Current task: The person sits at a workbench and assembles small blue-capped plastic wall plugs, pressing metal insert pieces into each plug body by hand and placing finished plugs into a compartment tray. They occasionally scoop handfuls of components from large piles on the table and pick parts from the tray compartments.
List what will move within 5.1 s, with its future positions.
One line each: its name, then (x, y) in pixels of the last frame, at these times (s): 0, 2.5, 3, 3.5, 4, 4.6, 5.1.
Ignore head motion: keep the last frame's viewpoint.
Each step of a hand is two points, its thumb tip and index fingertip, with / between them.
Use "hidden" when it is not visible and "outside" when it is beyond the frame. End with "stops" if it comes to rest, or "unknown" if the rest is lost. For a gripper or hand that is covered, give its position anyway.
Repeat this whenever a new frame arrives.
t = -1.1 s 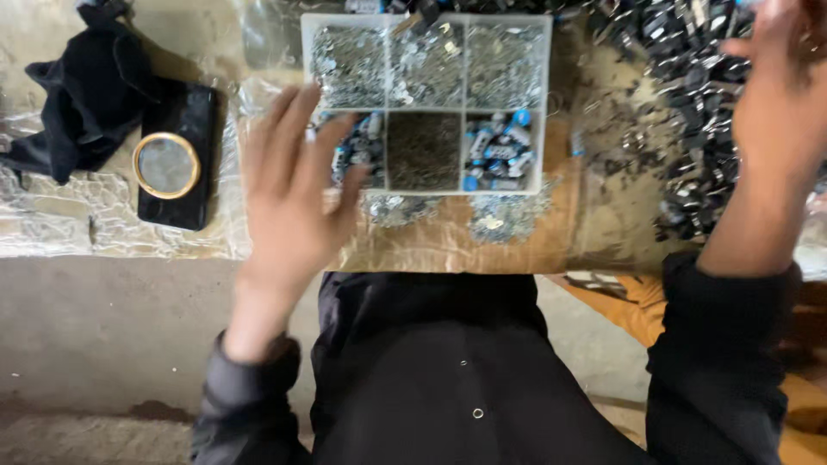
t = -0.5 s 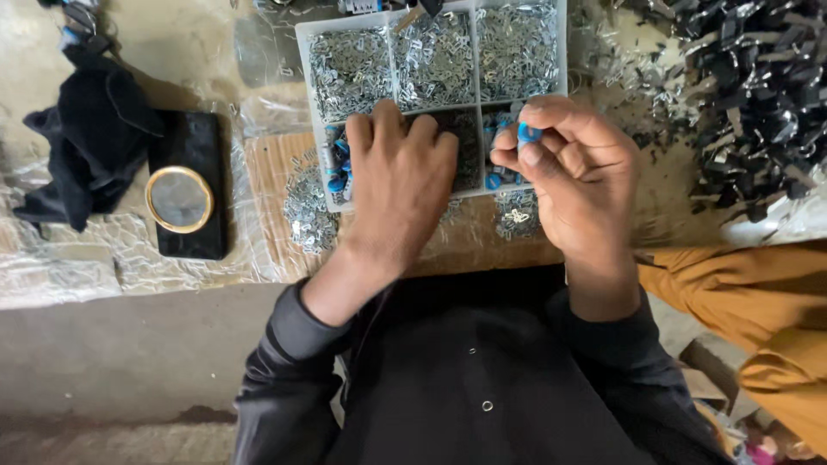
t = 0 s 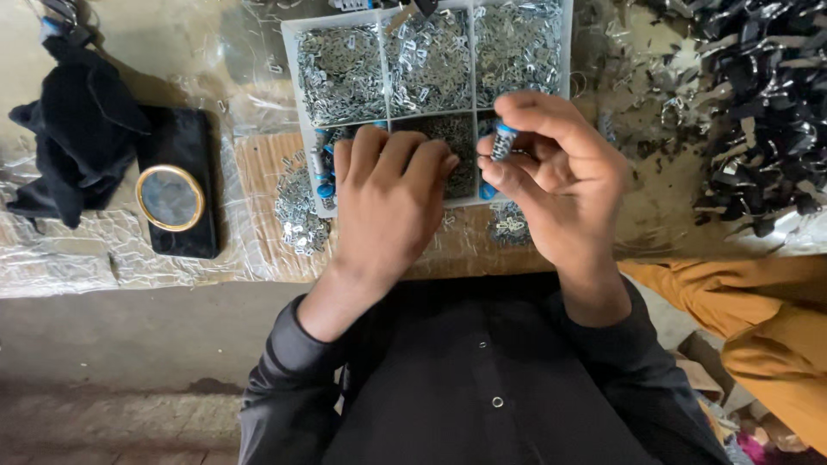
blue-capped grey plug cylinder: (503, 142) hidden (493, 153) (476, 177) (474, 179) (479, 163) (472, 176)
left hand: (451, 159)/(443, 150) (704, 235)/(708, 163) (431, 161)/(422, 156) (451, 179)/(450, 161) (453, 191)/(445, 181) (447, 163)/(441, 158) (451, 175)/(428, 163)

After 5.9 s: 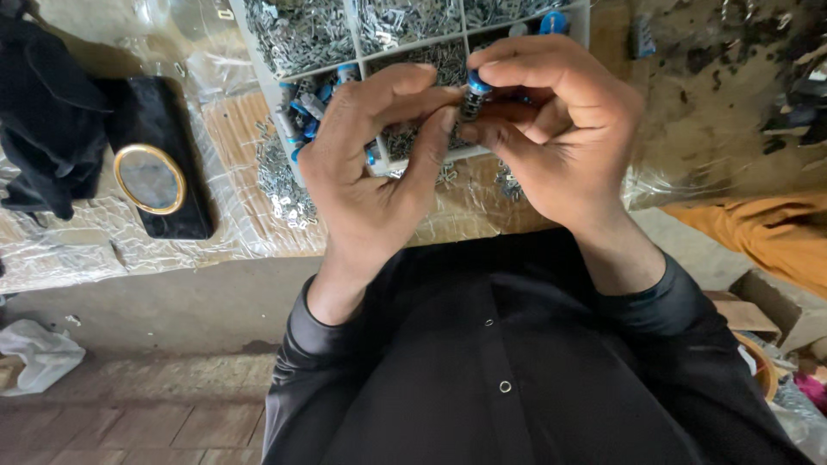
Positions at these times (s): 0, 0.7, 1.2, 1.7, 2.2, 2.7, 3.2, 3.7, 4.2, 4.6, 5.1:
blue-capped grey plug cylinder: (474, 97) (477, 91) (470, 97) (481, 88) (473, 99) (468, 123) (478, 91) (471, 110) stops
left hand: (441, 112)/(425, 85) (432, 99)/(423, 90) (450, 118)/(444, 106) (442, 92)/(434, 89) (453, 116)/(447, 101) (451, 124)/(420, 130) (440, 102)/(433, 93) (444, 117)/(428, 116) (443, 116)/(424, 101) (441, 114)/(423, 103) (432, 110)/(411, 103)
right hand: (472, 111)/(491, 77) (466, 114)/(490, 63) (464, 110)/(473, 93) (468, 113)/(490, 68) (470, 117)/(483, 86) (461, 135)/(470, 107) (475, 119)/(491, 74) (472, 114)/(484, 90) (471, 119)/(489, 88) (462, 129)/(489, 97) (456, 133)/(487, 95)

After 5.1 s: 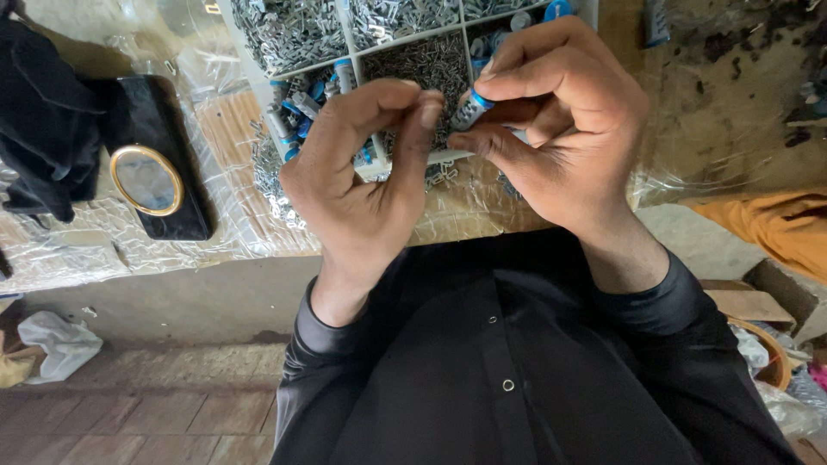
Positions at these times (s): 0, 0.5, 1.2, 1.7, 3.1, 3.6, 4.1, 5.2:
blue-capped grey plug cylinder: (472, 110) (477, 118) (481, 85) (474, 104) (603, 242) (562, 250) (515, 276) (643, 234)
left hand: (429, 105)/(407, 98) (451, 118)/(424, 118) (431, 90)/(425, 90) (447, 115)/(443, 106) unknown
right hand: (456, 127)/(488, 88) (462, 129)/(488, 103) (467, 106)/(496, 58) (478, 104)/(493, 82) (585, 263)/(616, 235) (557, 268)/(573, 247) (511, 290)/(521, 267) (612, 254)/(665, 211)

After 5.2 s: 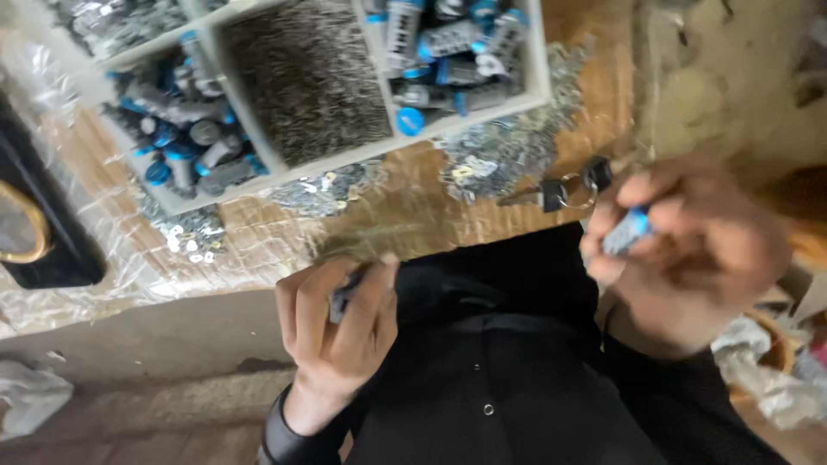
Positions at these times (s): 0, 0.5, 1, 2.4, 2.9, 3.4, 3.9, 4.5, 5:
blue-capped grey plug cylinder: (627, 231) (408, 311) (417, 325) (515, 316) (481, 300) (442, 302) (472, 311) (448, 293) (401, 302)
left hand: (386, 268)/(394, 257) (288, 264)/(245, 230) (326, 269)/(263, 237) (439, 246)/(443, 221) (380, 293)/(381, 297) (433, 328)/(437, 312) (413, 261)/(402, 234) (411, 304)/(402, 303) (375, 321)/(363, 319)
right hand: (592, 258)/(651, 200) (415, 338)/(402, 300) (417, 339)/(411, 304) (510, 337)/(514, 292) (487, 319)/(485, 275) (451, 331)/(443, 293) (476, 328)/(471, 286) (455, 314)/(450, 273) (411, 329)/(400, 291)

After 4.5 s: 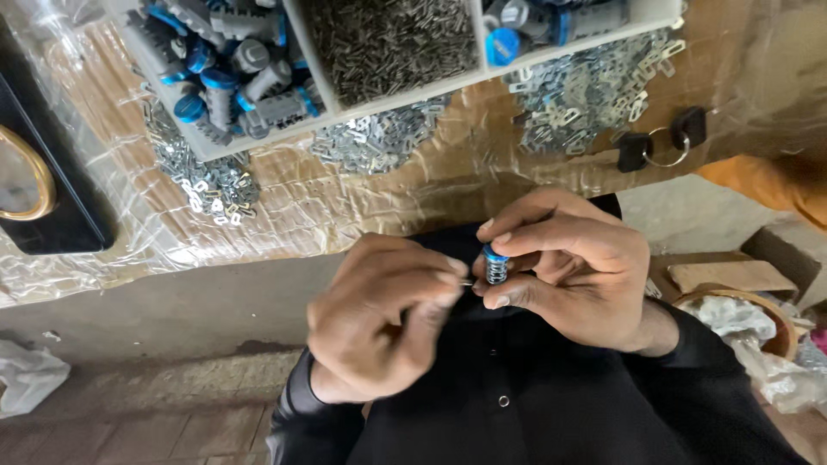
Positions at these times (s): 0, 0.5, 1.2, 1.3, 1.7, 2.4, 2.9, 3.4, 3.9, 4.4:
blue-capped grey plug cylinder: (495, 265) (442, 273) (456, 285) (461, 292) (476, 294) (519, 323) (526, 270) (522, 268) (500, 265) (528, 288)
left hand: (458, 275)/(452, 272) (416, 293)/(409, 289) (348, 234)/(271, 191) (352, 239)/(279, 194) (389, 296)/(383, 300) (523, 310)/(525, 280) (421, 226)/(428, 218) (477, 290)/(489, 291) (464, 260)/(440, 220) (448, 223)/(437, 189)
right hand: (501, 288)/(500, 242) (453, 303)/(442, 261) (464, 313)/(452, 266) (465, 313)/(453, 268) (484, 319)/(479, 274) (525, 332)/(518, 287) (531, 295)/(532, 248) (533, 288)/(531, 239) (500, 297)/(494, 248) (529, 307)/(531, 262)

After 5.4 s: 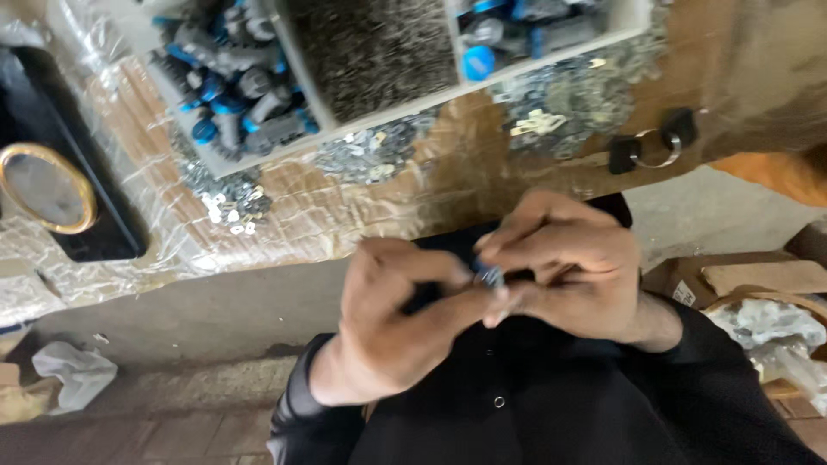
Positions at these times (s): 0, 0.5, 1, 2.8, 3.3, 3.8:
blue-capped grey plug cylinder: (490, 275) (721, 210) (432, 310) hidden hidden hidden
black-headed keys on a ring: (631, 178) (621, 194) (374, 332) hidden hidden hidden
left hand: (482, 306)/(483, 289) (608, 233)/(635, 195) (402, 352)/(383, 327) (111, 215)/(100, 194) unknown
right hand: (497, 302)/(488, 259) (717, 210)/(722, 180) (452, 309)/(447, 287) (465, 321)/(443, 198) (593, 131)/(624, 120) outside

